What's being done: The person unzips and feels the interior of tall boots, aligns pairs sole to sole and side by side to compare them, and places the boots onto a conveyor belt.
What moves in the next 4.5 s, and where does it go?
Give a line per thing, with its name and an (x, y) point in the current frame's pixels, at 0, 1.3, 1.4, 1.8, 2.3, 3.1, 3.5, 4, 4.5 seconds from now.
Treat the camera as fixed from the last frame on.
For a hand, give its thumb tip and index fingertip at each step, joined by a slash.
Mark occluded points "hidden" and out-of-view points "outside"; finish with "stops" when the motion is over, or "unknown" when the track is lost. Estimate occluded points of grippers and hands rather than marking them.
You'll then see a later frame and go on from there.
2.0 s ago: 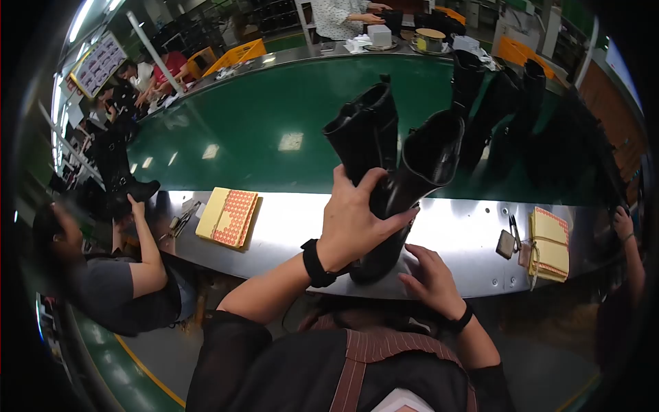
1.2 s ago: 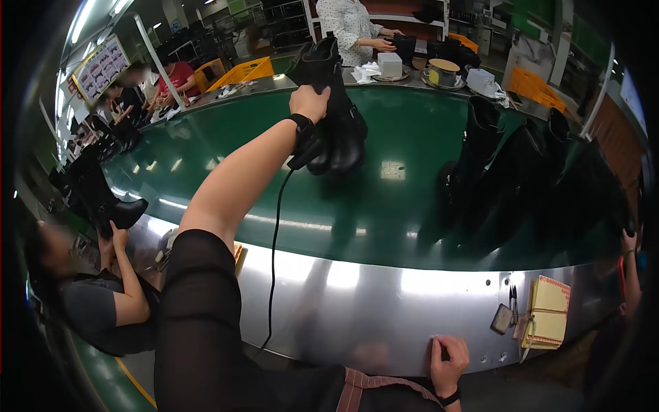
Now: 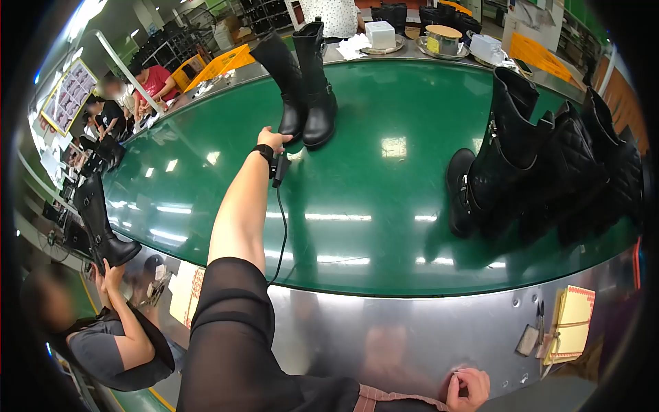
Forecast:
pair of tall black boots: (302, 88) (296, 92) (296, 88) (278, 94) stops
tall black quilted boot: (499, 154) (499, 154) (499, 154) (499, 154) (489, 193) outside outside outside (329, 346)
tall black quilted boot: (551, 175) (551, 175) (551, 175) (551, 175) (527, 192) (526, 339) (544, 365) (540, 375) (540, 375)
left hand: (290, 137)/(270, 128) (270, 127)/(272, 128) (280, 108)/(285, 113) (575, 212)/(597, 125) (548, 162)/(536, 138) unknown
right hand: (460, 376)/(461, 374) (455, 378)/(459, 378) (457, 379)/(460, 380) (457, 387)/(460, 389) (459, 391)/(461, 395) (484, 388)/(495, 374) (529, 399)/(558, 380) outside outside/(414, 399)

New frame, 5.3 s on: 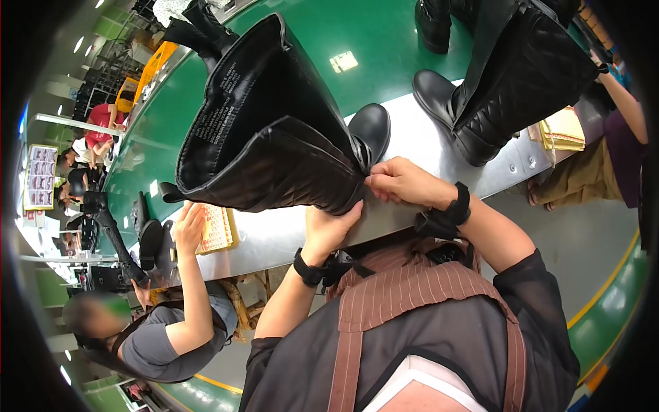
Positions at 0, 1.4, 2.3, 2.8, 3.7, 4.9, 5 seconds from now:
tall black quilted boot: (288, 144) (244, 152) (274, 255) (213, 199) (197, 163) (203, 179) (203, 179)
tall black quilted boot: (507, 88) (507, 88) (507, 88) (507, 88) (507, 88) (426, 84) (425, 91)
left hand: (361, 204)/(352, 189) (324, 187)/(307, 155) (320, 209)/(302, 178) (315, 221)/(301, 194) (274, 197)/(254, 187) (396, 134)/(357, 84) (375, 127)/(356, 87)
right hand: (365, 179)/(379, 195) (346, 140)/(366, 77) (310, 107)/(326, 82) (320, 74)/(317, 85) (390, 150)/(396, 121) (516, 125)/(524, 23) (505, 110)/(477, 35)

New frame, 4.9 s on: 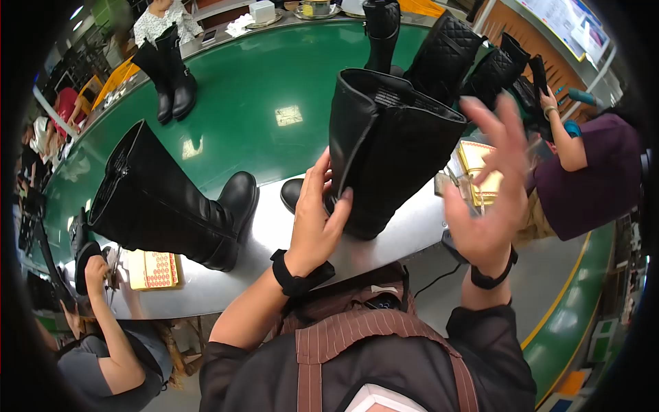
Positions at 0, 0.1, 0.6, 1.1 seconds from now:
tall black quilted boot: (381, 154) (381, 161) (400, 159) (407, 157)
left hand: (354, 195)/(328, 150) (342, 189)/(328, 153) (337, 175)/(346, 153) (346, 229)/(347, 231)
right hand: (455, 191)/(474, 125) (448, 182)/(440, 133) (448, 210)/(449, 194) (384, 240)/(394, 198)

